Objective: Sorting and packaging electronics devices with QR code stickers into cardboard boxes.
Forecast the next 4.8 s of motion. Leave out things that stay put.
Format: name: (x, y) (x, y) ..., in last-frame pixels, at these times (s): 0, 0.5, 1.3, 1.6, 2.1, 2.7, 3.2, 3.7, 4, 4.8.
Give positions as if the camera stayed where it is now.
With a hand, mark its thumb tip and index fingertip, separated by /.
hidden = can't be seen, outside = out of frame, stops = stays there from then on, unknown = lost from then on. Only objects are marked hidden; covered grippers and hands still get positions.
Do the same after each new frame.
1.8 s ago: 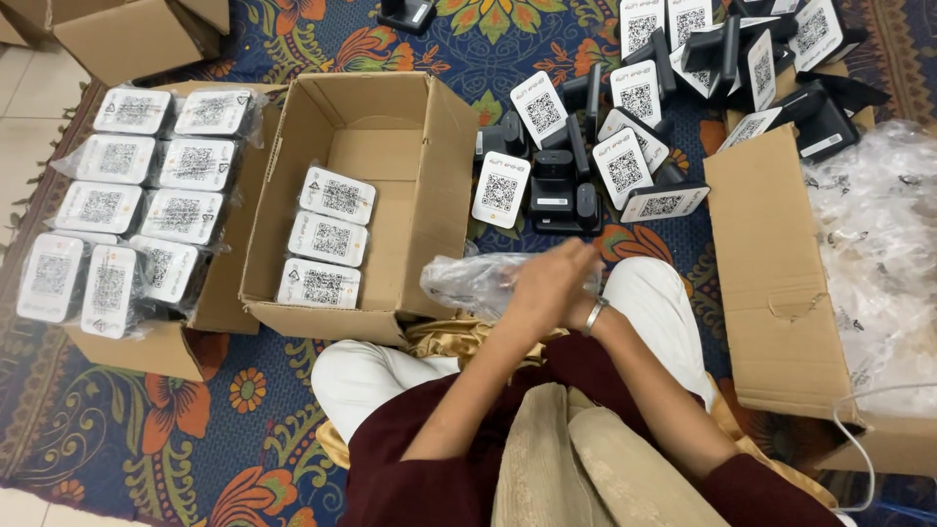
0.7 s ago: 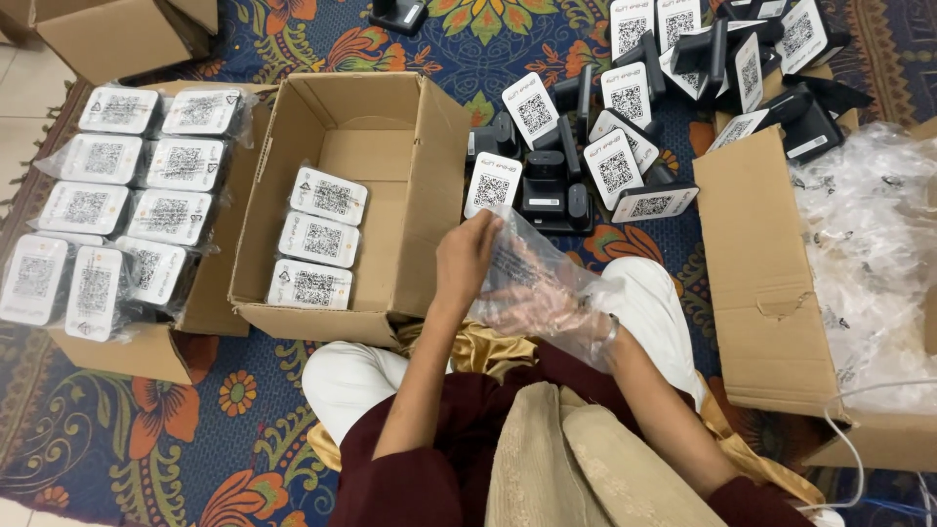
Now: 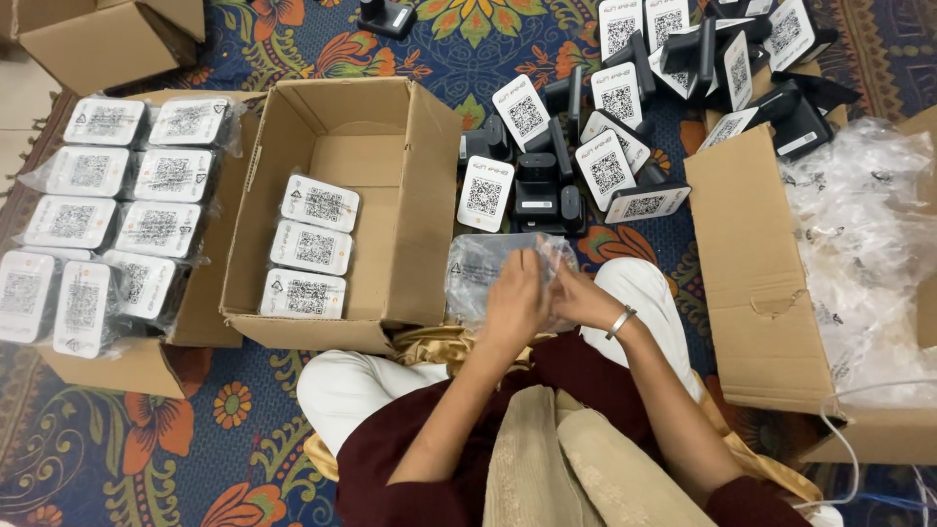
clear plastic bag: (495, 272) (500, 249) (484, 252) (497, 254) (516, 297) (495, 269) (509, 263) (509, 289) (510, 274) (513, 279)
black device with white QR panel: (537, 186) (537, 186) (522, 165) (609, 189) (559, 246) (510, 262) (503, 264) (510, 294) stops
left hand: (547, 281)/(531, 266) (468, 246)/(477, 228) (451, 258)/(465, 241) (465, 254)/(472, 236) (486, 261)/(497, 216) (558, 287)/(560, 237) (539, 267)/(537, 224) (477, 274)/(499, 243) (485, 237)/(482, 237) (501, 245)/(502, 238)
right hand: (553, 300)/(544, 240) (540, 220)/(538, 194) (526, 184)/(534, 171) (650, 206)/(630, 195) (614, 225)/(589, 234) (558, 259)/(556, 266) (545, 241)/(552, 253) (536, 256)/(521, 254) (558, 280)/(547, 268) (539, 262)/(531, 255)

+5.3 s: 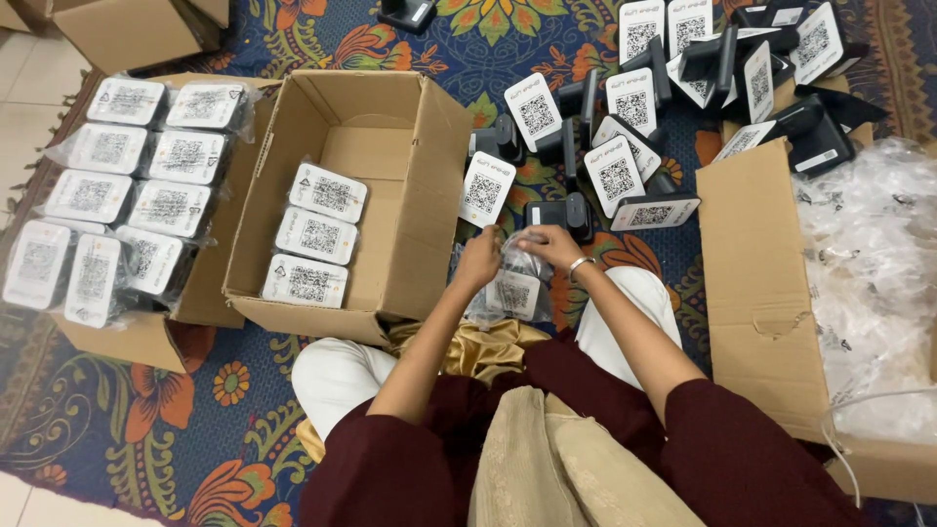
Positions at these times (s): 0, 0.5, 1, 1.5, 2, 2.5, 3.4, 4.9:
clear plastic bag: (517, 281) (525, 291) (507, 211) (358, 194) (353, 148) (347, 140) (321, 157) (321, 157)
black device with white QR panel: (512, 293) (522, 294) (507, 216) (355, 196) (351, 147) (349, 138) (321, 157) (321, 157)
clear plastic bag: (457, 271) (457, 271) (457, 271) (457, 271) (457, 271) (457, 271) (457, 271) (473, 256)
left hand: (501, 239)/(499, 227) (527, 284)/(522, 267) (483, 235)/(479, 224) (374, 224)/(372, 218) (377, 163)/(363, 173) (373, 164)/(343, 160) (381, 179)/(379, 162) (398, 267)/(399, 262)
right hand: (519, 245)/(515, 242) (540, 255)/(547, 254) (519, 236)/(542, 216) (416, 189)/(415, 175) (436, 240)/(406, 210) (432, 244)/(399, 205) (428, 241)/(400, 211) (523, 263)/(545, 213)

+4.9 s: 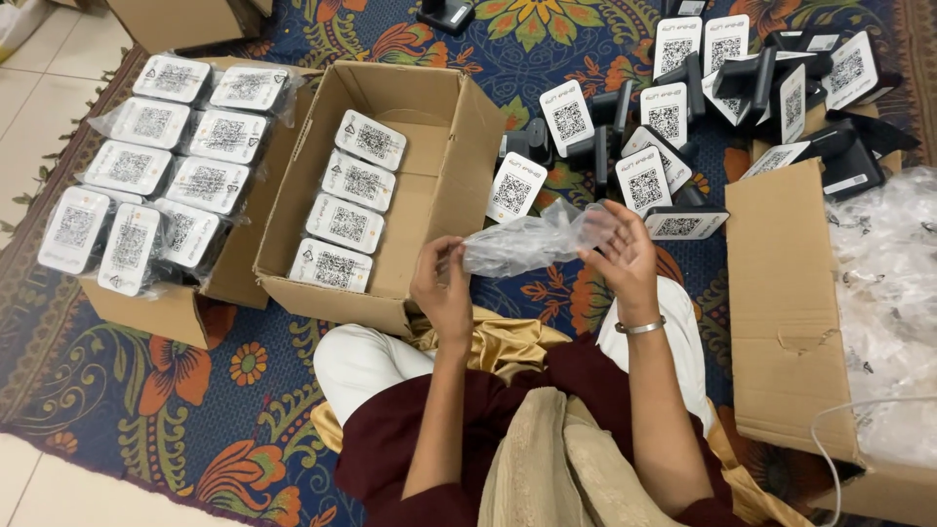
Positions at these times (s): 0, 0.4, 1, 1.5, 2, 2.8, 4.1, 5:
clear plastic bag: (534, 242) (522, 269) (552, 260) (551, 268) (546, 273) (530, 257) (534, 238) (515, 273)
black device with white QR panel: (588, 216) (588, 216) (588, 216) (588, 216) (588, 216) hidden (569, 212) (548, 270)
left hand: (459, 246)/(460, 242) (449, 248)/(452, 240) (456, 257)/(460, 250) (476, 268)/(464, 244) (482, 258)/(479, 260) (437, 221)/(439, 228) (518, 237)/(520, 225) (496, 252)/(494, 237)
right hand: (580, 252)/(602, 207) (586, 246)/(563, 264) (624, 229)/(618, 199) (605, 247)/(608, 247) (577, 286)/(578, 257) (609, 245)/(595, 223) (560, 240)/(553, 212) (540, 297)/(552, 261)

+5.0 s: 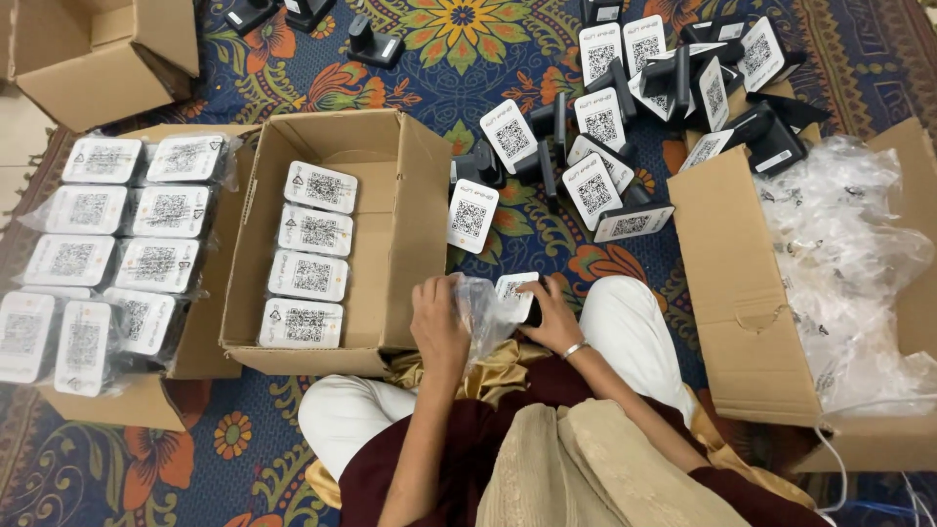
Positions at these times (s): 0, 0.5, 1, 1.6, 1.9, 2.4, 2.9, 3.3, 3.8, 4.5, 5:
clear plastic bag: (483, 313) (466, 307) (504, 315) (485, 329) (518, 301) (496, 291) (484, 300) (488, 287) (493, 290) (487, 295) (490, 304)
black device with white QR panel: (518, 299) (550, 277) (555, 286) (555, 319) (521, 300) (492, 301) (485, 312) stops
left hand: (461, 297)/(455, 283) (438, 316)/(437, 281) (486, 317)/(485, 273) (514, 327)/(521, 280) (558, 345)/(574, 299) (514, 312)/(500, 280) (458, 289)/(485, 272) (443, 239)/(443, 237) (457, 267)/(452, 243) (469, 267)/(469, 261) (492, 288)/(488, 276)
right hand: (515, 326)/(521, 288) (578, 290)/(594, 253) (597, 290)/(584, 263) (577, 315)/(571, 303) (565, 307)/(557, 303) (505, 282)/(510, 283) (527, 293)/(498, 282) (550, 255)/(548, 251) (523, 286)/(528, 258) (485, 261)/(484, 264) (497, 275)/(505, 276)

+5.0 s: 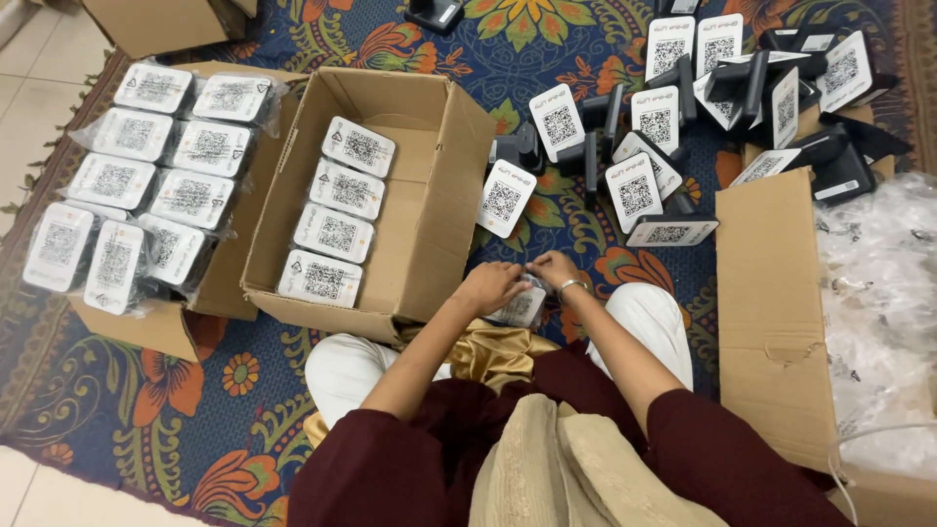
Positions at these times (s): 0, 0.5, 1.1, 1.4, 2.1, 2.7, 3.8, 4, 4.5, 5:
clear plastic bag: (518, 300) (528, 257) (407, 270) (347, 244) (379, 272) (352, 276) (366, 278) stops
black device with white QR panel: (518, 305) (528, 257) (409, 272) (346, 244) (379, 272) (351, 276) (366, 278) stops
clear plastic bag: hidden hidden hidden hidden hidden hidden hidden (789, 223) (528, 243) (471, 289)
left hand: (524, 284)/(521, 272) (502, 252)/(502, 264) (409, 298)/(389, 269) (332, 250)/(331, 250) (319, 263)/(319, 243) (316, 268)/(322, 261) (747, 259)/(769, 245) (711, 246)/(723, 231) (503, 249)/(490, 226) (454, 268)/(457, 255)
right hand: (528, 270)/(535, 271) (571, 270)/(581, 277) (424, 280)/(424, 229) (363, 244)/(348, 202) (409, 266)/(378, 242) (374, 283)/(378, 278) (738, 315)/(745, 291) (779, 243)/(784, 229) (527, 272)/(542, 238) (499, 287)/(513, 258)

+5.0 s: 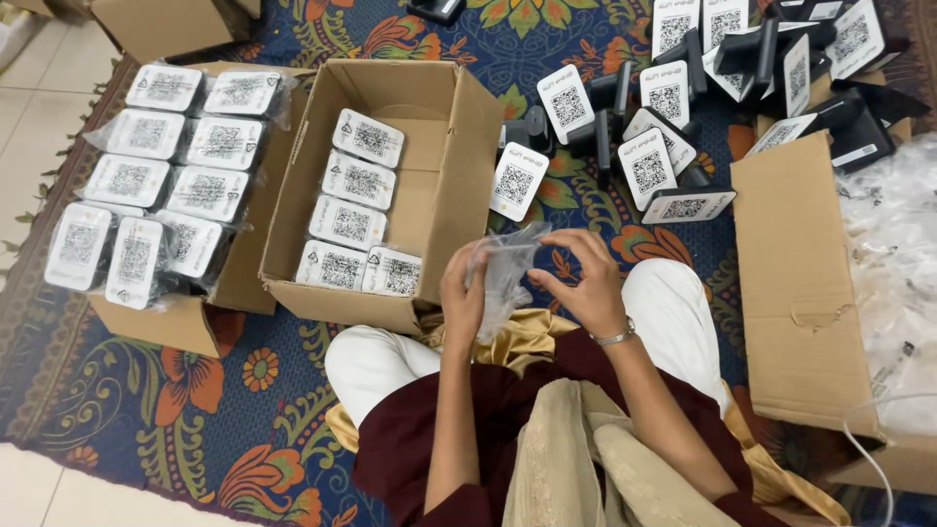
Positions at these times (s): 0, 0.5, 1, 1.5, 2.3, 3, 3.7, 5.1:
clear plastic bag: (502, 275) (523, 276) (516, 241) (566, 281) (533, 261) (518, 215) (468, 247) (541, 281)
black device with white QR panel: (515, 181) (515, 181) (515, 181) (515, 181) (515, 181) (515, 181) (524, 205) (605, 257)
left hand: (484, 255)/(486, 243) (505, 234)/(510, 231) (620, 272)/(617, 269) (525, 213)/(505, 201) (451, 211)/(443, 210) (497, 217)/(486, 201) (466, 232)/(472, 217) (534, 285)/(543, 220)
right hand: (531, 272)/(544, 242) (543, 270)/(555, 266) (551, 305)/(548, 275) (555, 273)/(541, 244) (569, 294)/(593, 215) (643, 218)/(638, 213) (530, 224)/(531, 223) (645, 213)/(620, 227)

